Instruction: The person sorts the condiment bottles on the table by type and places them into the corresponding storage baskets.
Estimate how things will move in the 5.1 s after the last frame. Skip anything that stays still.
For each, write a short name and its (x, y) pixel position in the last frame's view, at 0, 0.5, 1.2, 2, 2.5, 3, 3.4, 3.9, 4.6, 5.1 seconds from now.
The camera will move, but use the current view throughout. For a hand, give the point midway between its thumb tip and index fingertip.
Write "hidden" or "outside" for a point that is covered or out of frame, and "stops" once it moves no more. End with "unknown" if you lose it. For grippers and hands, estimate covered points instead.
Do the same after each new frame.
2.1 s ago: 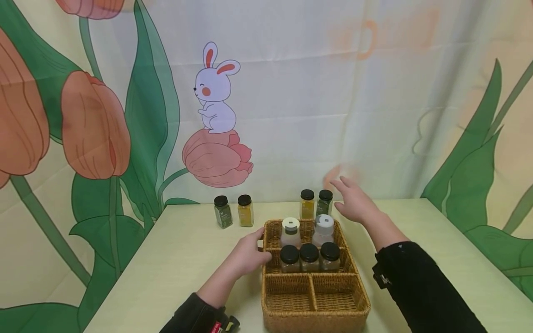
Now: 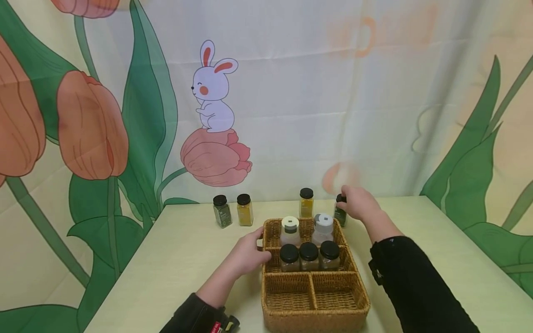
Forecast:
green spice jar with black lid: (341, 210) (343, 211) (344, 211) (345, 212) (351, 212) (355, 212) stops
right hand: (336, 201) (335, 198) (335, 197) (338, 198) (344, 196) (348, 196) stops

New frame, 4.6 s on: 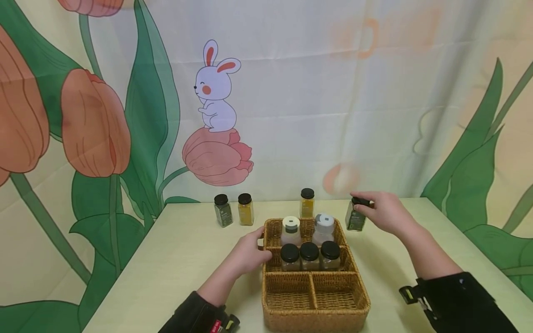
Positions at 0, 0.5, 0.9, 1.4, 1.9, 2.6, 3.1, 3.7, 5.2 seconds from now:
green spice jar with black lid: (357, 214) (357, 215) (359, 218) (358, 222) (359, 227) (360, 237) (361, 247) (358, 258) (350, 283)
right hand: (349, 199) (349, 200) (351, 202) (350, 206) (350, 211) (351, 220) (352, 229) (350, 239) (342, 270)

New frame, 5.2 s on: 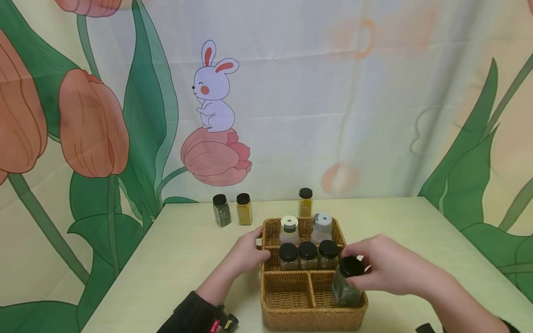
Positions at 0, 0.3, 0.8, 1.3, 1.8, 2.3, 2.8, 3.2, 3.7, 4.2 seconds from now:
right hand: (340, 269) (339, 271) (338, 277) (338, 281) (338, 282) (333, 263) (340, 224) (342, 217) (336, 226) (335, 234)

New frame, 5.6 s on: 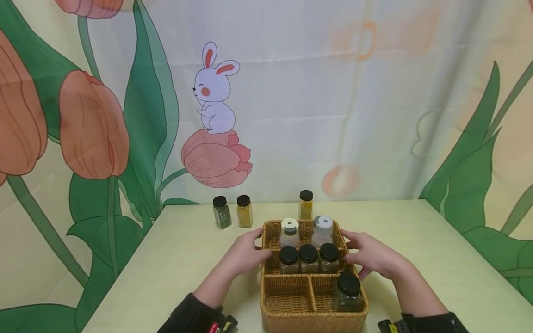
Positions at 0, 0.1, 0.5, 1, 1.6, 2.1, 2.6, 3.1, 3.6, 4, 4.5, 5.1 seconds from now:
left hand: (266, 235) (266, 233) (265, 228) (262, 212) (245, 200) (234, 200) (229, 201) stops

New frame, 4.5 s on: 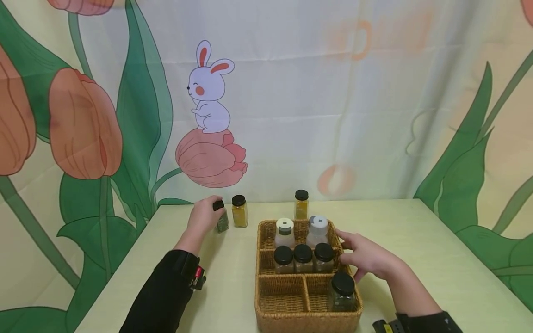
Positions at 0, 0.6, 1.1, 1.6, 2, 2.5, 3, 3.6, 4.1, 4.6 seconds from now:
green spice jar with black lid: (221, 216) (220, 216) (220, 213) (225, 210) (229, 206) (238, 202) (250, 199) (263, 205) (279, 211) (291, 224)
left hand: (224, 202) (223, 201) (225, 197) (229, 194) (234, 191) (241, 187) (251, 186) (264, 190) (276, 195) (288, 205)

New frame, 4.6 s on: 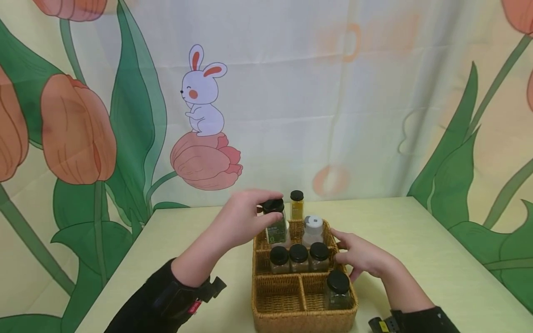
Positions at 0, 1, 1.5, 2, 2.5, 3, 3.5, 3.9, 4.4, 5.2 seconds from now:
green spice jar with black lid: (275, 222) (303, 251) (313, 267) (319, 276) (319, 283) (319, 286) (320, 289) stops
left hand: (282, 205) (310, 232) (317, 248) (323, 258) (323, 267) (321, 277) (320, 283) (320, 286) (320, 287) (323, 272)

